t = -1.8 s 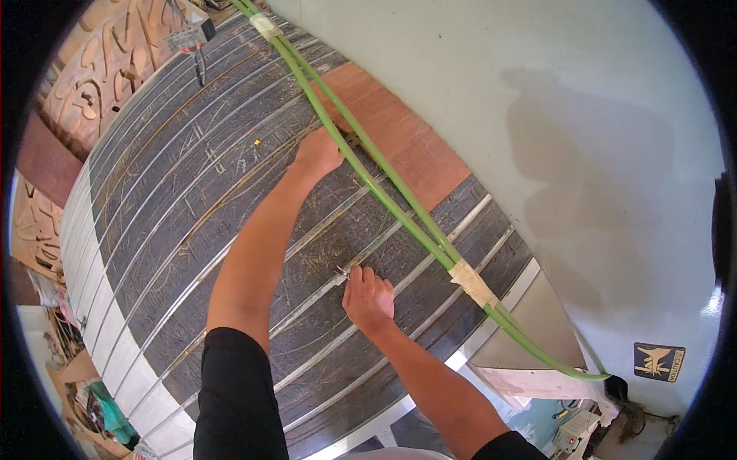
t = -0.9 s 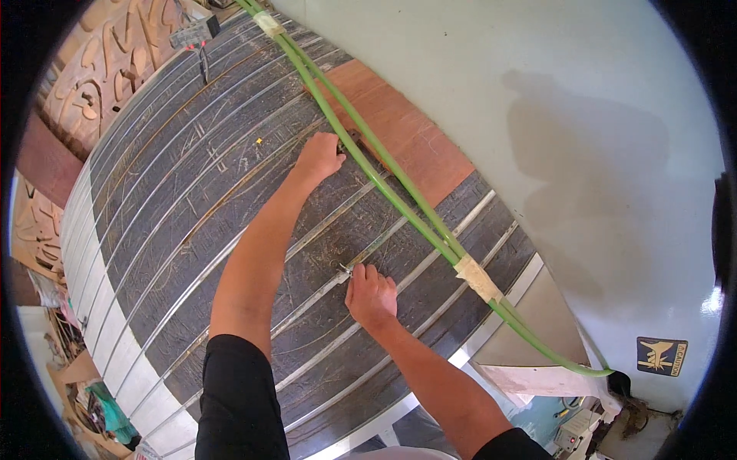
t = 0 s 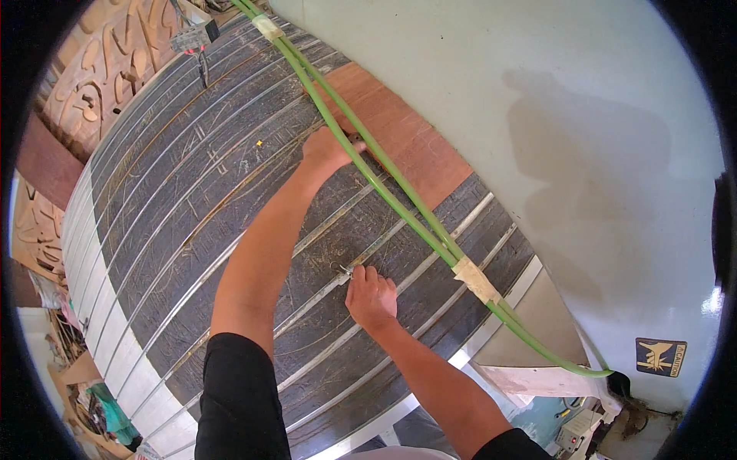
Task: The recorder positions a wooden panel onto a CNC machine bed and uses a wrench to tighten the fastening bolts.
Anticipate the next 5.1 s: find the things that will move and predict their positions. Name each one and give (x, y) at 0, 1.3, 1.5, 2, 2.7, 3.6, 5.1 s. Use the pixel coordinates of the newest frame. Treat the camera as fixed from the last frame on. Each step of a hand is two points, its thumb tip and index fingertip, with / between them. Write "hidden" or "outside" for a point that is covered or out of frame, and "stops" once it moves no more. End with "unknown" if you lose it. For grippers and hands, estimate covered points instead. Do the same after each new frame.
dark metal hold-down clamp with bolt: (354, 139) (351, 143) (349, 140) (337, 151) stops
silver open-end wrench: (348, 271) (346, 273) (343, 272) (348, 267) (371, 152) (373, 138) (263, 146)
left hand: (351, 148)/(340, 141) (348, 150)/(339, 148) (339, 155)/(337, 145) (230, 299)/(203, 293) (243, 303)/(212, 295) stops
right hand: (355, 281)/(360, 277) (351, 283)/(357, 277) (350, 282)/(355, 276) (353, 277)/(359, 273) (375, 162)/(374, 160) (384, 127)/(383, 121) (269, 149)/(279, 144)

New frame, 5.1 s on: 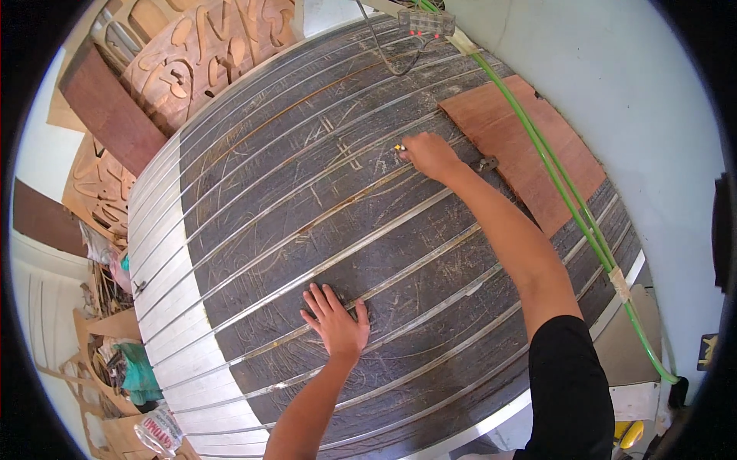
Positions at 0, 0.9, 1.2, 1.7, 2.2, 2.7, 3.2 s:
silver open-end wrench: (402, 151) (503, 171) (504, 170) (498, 175) (490, 185) (485, 185) (469, 188)
right hand: (408, 155)/(417, 152) (523, 171)/(520, 177) (523, 168)/(522, 173) (519, 190)/(521, 187) (499, 206)/(503, 205) (481, 204)/(485, 208) (456, 201)/(449, 208)

